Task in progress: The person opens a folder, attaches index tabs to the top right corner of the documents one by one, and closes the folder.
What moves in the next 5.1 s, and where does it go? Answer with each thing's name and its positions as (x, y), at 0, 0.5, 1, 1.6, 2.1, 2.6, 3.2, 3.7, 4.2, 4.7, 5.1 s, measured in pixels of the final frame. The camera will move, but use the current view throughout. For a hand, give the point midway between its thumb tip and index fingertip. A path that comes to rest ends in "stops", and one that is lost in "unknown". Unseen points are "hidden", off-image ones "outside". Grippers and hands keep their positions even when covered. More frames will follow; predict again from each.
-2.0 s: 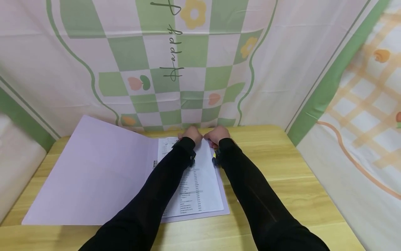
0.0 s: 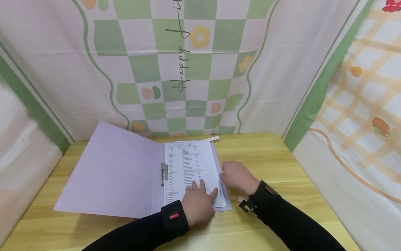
white printed sheet: (191, 172) (191, 172) (191, 172) (191, 171) (192, 170) (190, 169) (193, 169) (191, 170) (190, 167) (181, 157) (164, 167)
pink index tab: (213, 139) (213, 139) (213, 139) (211, 135) (214, 139) (214, 139) (212, 140) (214, 139) (209, 135) (194, 120) (162, 113)
left hand: (224, 203) (221, 194) (221, 194) (211, 192) (212, 191) (219, 180) (222, 182) (222, 185) (218, 180) (194, 175) (170, 173)
right hand: (230, 175) (236, 193) (236, 198) (229, 200) (225, 197) (222, 198) (226, 193) (226, 194) (225, 196) stops

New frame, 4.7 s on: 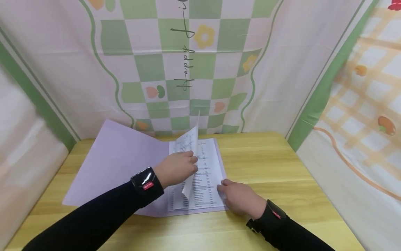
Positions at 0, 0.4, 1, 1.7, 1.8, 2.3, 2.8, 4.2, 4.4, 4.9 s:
white printed sheet: (187, 155) (172, 164) (152, 171) (153, 174) (154, 176) (152, 179) (146, 164) stops
pink index tab: (199, 119) (167, 112) (129, 131) stops
left hand: (198, 173) (175, 171) (140, 176) (149, 177) (153, 174) (165, 164) (176, 164) (183, 149) (182, 150) (181, 152)
right hand: (227, 196) (227, 196) (228, 196) (226, 195) (222, 193) (182, 203) stops

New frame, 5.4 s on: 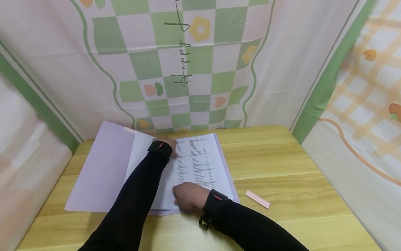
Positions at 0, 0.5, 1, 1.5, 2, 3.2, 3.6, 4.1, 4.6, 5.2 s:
pad of pink index tabs: (258, 199) (258, 199) (258, 199) (258, 199) (258, 199) (258, 199) (256, 196) (241, 193) (222, 191) (216, 188)
left hand: (183, 150) (183, 150) (181, 150) (181, 150) (186, 149) (192, 184) (208, 195) (222, 195) (227, 192) (222, 190)
right hand: (182, 203) (187, 212) (216, 219) (247, 211) (270, 202) (270, 208) (268, 204) (255, 201) (236, 199) (229, 198)

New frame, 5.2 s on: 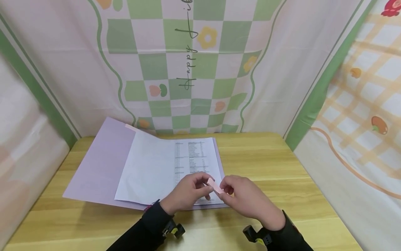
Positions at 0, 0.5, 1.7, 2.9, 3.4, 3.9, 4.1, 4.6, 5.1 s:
pad of pink index tabs: (215, 186) (209, 180) (203, 176) (205, 178) (202, 178) (201, 174) (193, 164) (203, 172) (221, 191)
pink index tab: hidden hidden hidden hidden hidden hidden (215, 169) (219, 162) (225, 159)
left hand: (221, 187) (214, 181) (211, 177) (214, 179) (211, 179) (205, 174) (195, 164) (204, 172) (225, 193)
right hand: (227, 195) (218, 185) (216, 179) (218, 182) (216, 183) (218, 182) (229, 175) (233, 169) (239, 166)

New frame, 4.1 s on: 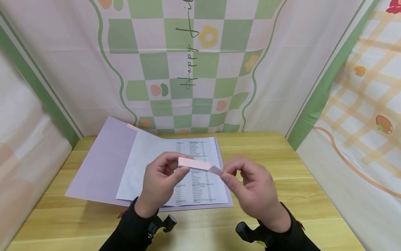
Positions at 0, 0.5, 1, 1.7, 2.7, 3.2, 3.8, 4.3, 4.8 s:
pad of pink index tabs: (194, 165) (204, 173) (222, 192) (237, 208) (256, 211) (265, 213) stops
pink index tab: (216, 170) (219, 163) (226, 159) (234, 158) (238, 157) (238, 156) (240, 152) (242, 150) (239, 141)
left hand: (195, 165) (205, 173) (226, 193) (237, 212) unknown
right hand: (230, 176) (234, 170) (240, 167) (248, 166) (253, 166) (252, 164) (255, 160) (256, 156) (252, 145)

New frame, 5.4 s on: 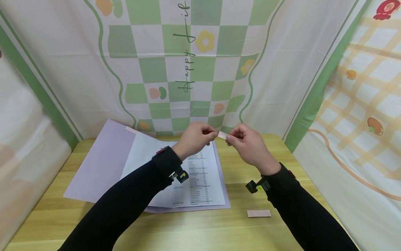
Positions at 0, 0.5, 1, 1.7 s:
pink index tab: (222, 135) (217, 134) (209, 131) (211, 132)
left hand: (224, 136) (220, 134) (212, 134) (210, 133)
right hand: (235, 138) (229, 135) (220, 132) (218, 133)

